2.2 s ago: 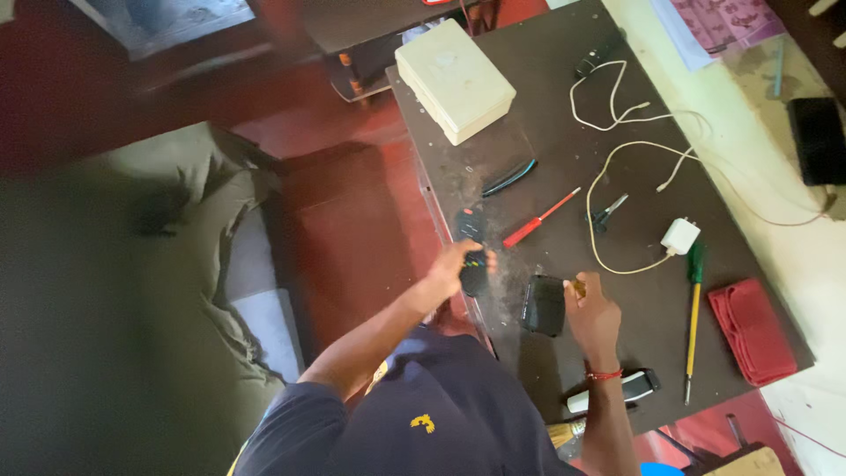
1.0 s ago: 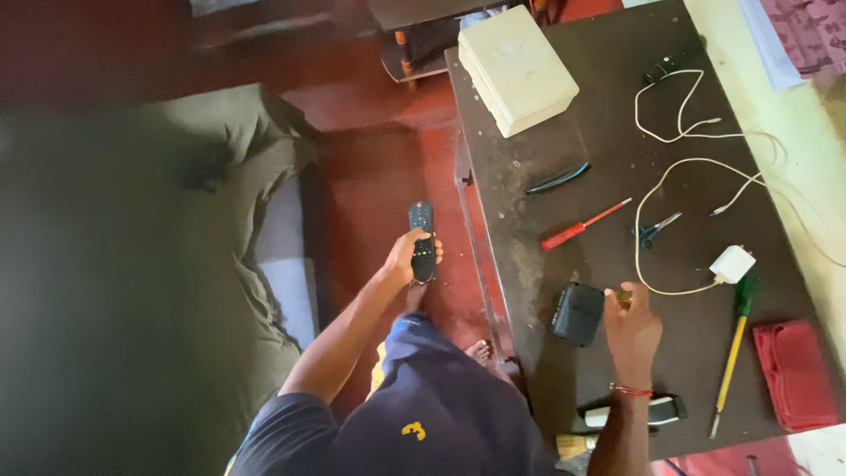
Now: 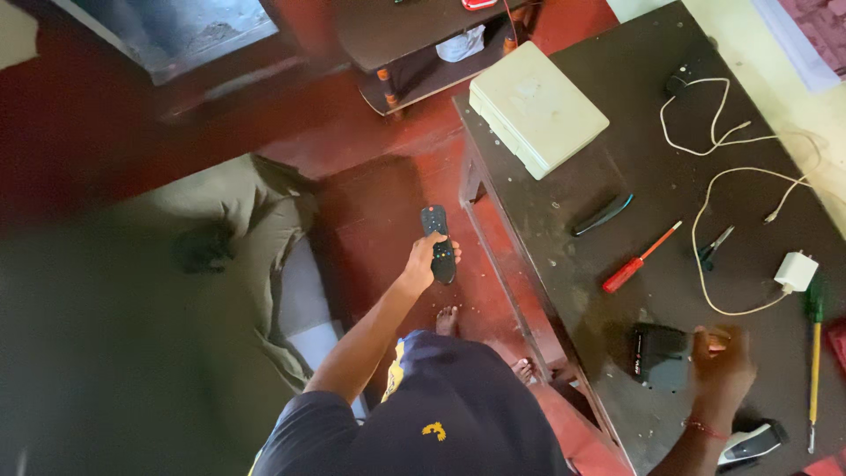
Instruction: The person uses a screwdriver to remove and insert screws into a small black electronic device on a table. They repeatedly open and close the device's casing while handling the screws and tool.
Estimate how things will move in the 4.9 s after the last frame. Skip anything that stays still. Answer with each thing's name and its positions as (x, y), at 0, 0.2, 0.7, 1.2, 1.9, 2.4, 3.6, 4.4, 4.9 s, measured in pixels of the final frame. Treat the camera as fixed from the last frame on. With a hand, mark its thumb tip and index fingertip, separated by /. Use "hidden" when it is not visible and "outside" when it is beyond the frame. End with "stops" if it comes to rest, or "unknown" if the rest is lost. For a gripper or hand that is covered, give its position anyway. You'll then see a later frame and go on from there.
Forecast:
black remote control: (439, 245) (436, 242) (443, 243) (447, 249) (458, 260) (491, 246) (564, 102) (525, 78) (525, 78)
small yellow-handled screwdriver: (714, 341) (712, 339) (696, 321) (676, 297) (673, 287) (684, 321) (706, 383) (727, 378) (702, 336)
left hand: (442, 236)/(445, 238) (438, 233)/(446, 236) (445, 237)/(449, 238) (446, 241)/(455, 243) (456, 251)/(463, 254) (500, 244)/(494, 247) (570, 124)/(563, 87) (598, 289)/(593, 280) (591, 289)/(582, 253)
right hand: (699, 331)/(714, 338) (698, 329)/(713, 334) (681, 311)/(702, 305) (659, 293)/(673, 284) (658, 284)/(673, 274) (678, 315)/(684, 323) (713, 392)/(716, 397) (735, 385)/(739, 387) (712, 348)/(718, 346)

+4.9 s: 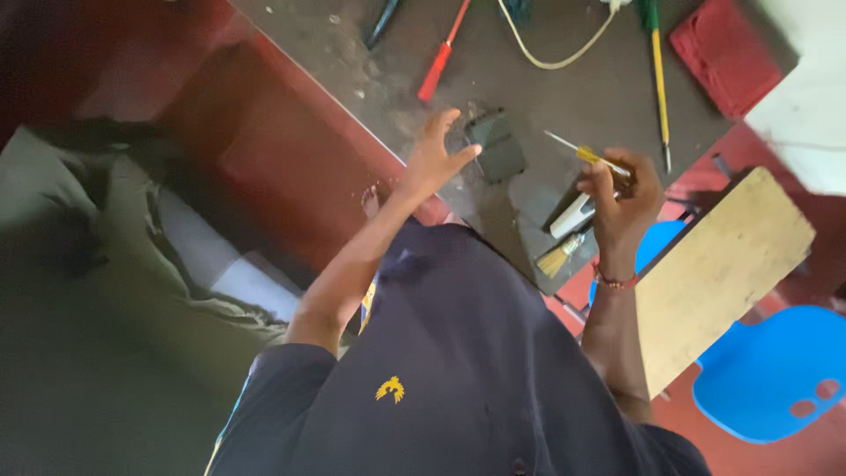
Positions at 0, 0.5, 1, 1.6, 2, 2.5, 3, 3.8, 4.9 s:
small yellow-handled screwdriver: (588, 156) (601, 172) (599, 169) (591, 179) (589, 180) (587, 202) (574, 196) (577, 201) (576, 190)
small black electronic device: (496, 145) (553, 140) (625, 131) (619, 127) (618, 135) (532, 218) (506, 230) (510, 243) (511, 238)
left hand: (477, 151)/(455, 112) (531, 141)/(520, 106) (549, 158)/(556, 108) (556, 161)/(568, 122) (557, 151)/(565, 142) (569, 183)/(576, 181) (554, 182)/(561, 181) (556, 187)/(557, 186) (556, 187)/(555, 184)
right hand: (601, 165)/(608, 158) (614, 182)/(616, 177) (609, 178)/(614, 173) (605, 184)/(596, 186) (593, 191)/(598, 183) (592, 216)/(594, 205) (579, 200)/(578, 192) (579, 203)/(577, 196) (573, 193)/(568, 198)

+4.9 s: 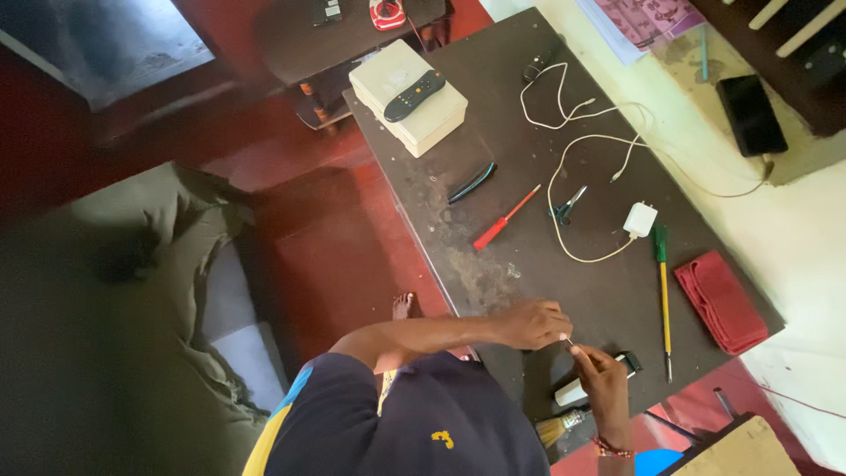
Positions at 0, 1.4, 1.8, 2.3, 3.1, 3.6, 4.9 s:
small yellow-handled screwdriver: (576, 350) (579, 350) (578, 355) (574, 352) (571, 343) (577, 344) (541, 308)
small black electronic device: (535, 346) (539, 344) (542, 347) (537, 344) (535, 339) (537, 337) (527, 329)
left hand: (563, 339)/(562, 337) (558, 339)/(560, 336) (568, 342)/(570, 338) (566, 331)/(576, 330) (558, 330)/(559, 327) (560, 327)/(558, 325) (536, 320)/(545, 303)
right hand: (574, 351)/(568, 355) (567, 352)/(570, 347) (583, 347)/(572, 363) (568, 350)/(566, 355) (577, 338)/(563, 355) (567, 341)/(568, 346) (529, 308)/(538, 301)

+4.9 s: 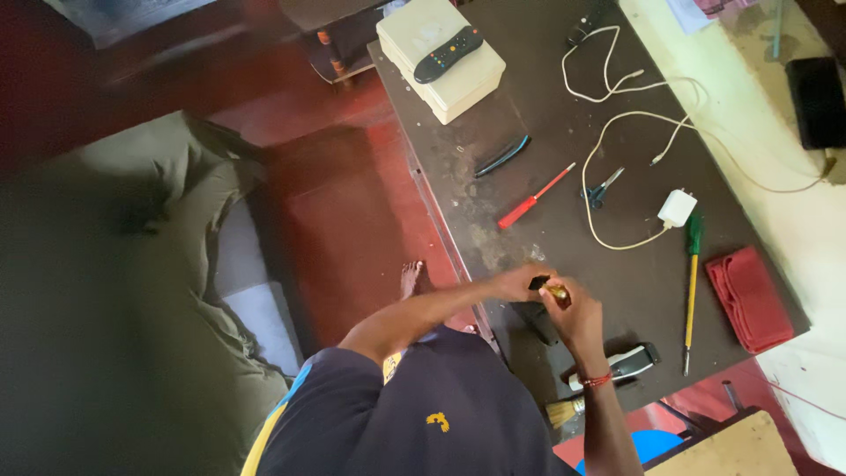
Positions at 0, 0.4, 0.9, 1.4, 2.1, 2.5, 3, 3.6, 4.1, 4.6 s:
small yellow-handled screwdriver: (555, 291) (554, 288) (563, 287) (573, 291) stops
right hand: (543, 290)/(553, 283) (549, 291)/(556, 282) (562, 291)/(569, 278) (569, 293)/(580, 276) (564, 297)/(577, 279) (572, 296)/(574, 287) (565, 294)/(569, 284) stops

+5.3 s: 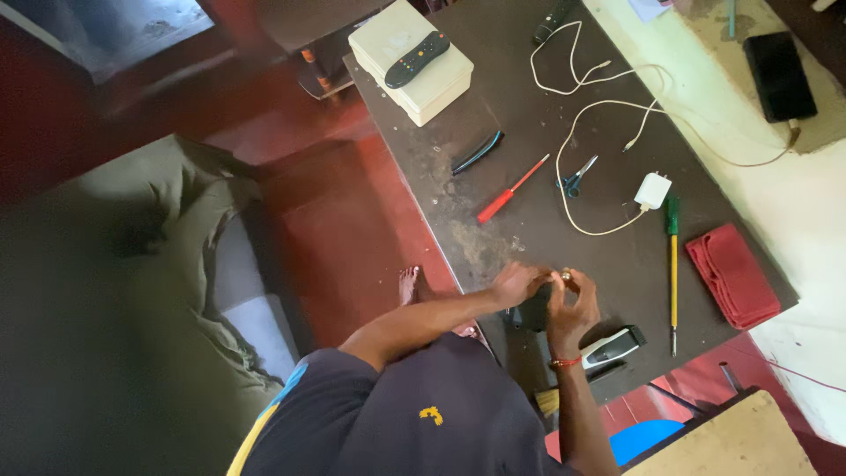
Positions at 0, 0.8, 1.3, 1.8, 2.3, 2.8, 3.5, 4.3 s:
right hand: (556, 276)/(571, 272) (561, 278)/(559, 265) (556, 270)/(565, 267) (553, 272)/(553, 263) (550, 275)/(571, 266) (558, 277)/(559, 265) stops

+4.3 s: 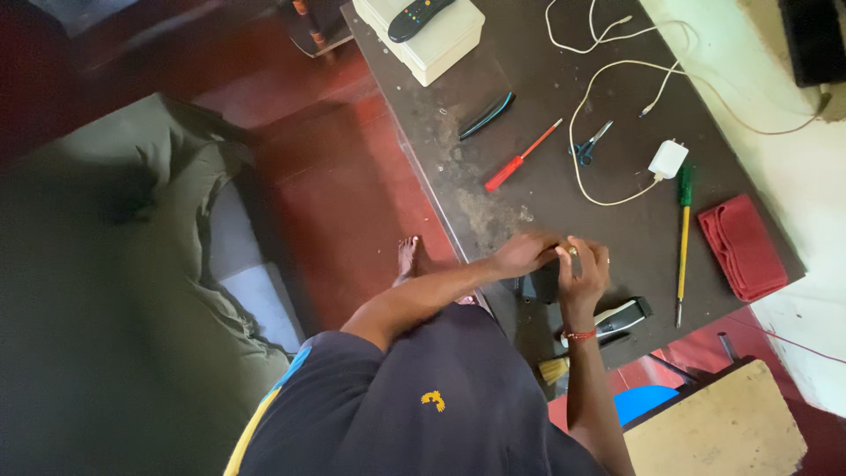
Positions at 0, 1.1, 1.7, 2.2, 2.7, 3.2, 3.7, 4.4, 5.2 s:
small yellow-handled screwdriver: (567, 250) (577, 234) (582, 233) (566, 251) (554, 244) (563, 249) (562, 247) (562, 251) (557, 253)
right hand: (562, 248)/(572, 239) (586, 235)/(581, 224) (583, 231)/(588, 222) (577, 248)/(569, 238) (560, 249)/(560, 237) (563, 251)/(566, 244) (570, 252)/(567, 240) (558, 250)/(569, 246) (562, 259)/(560, 246)

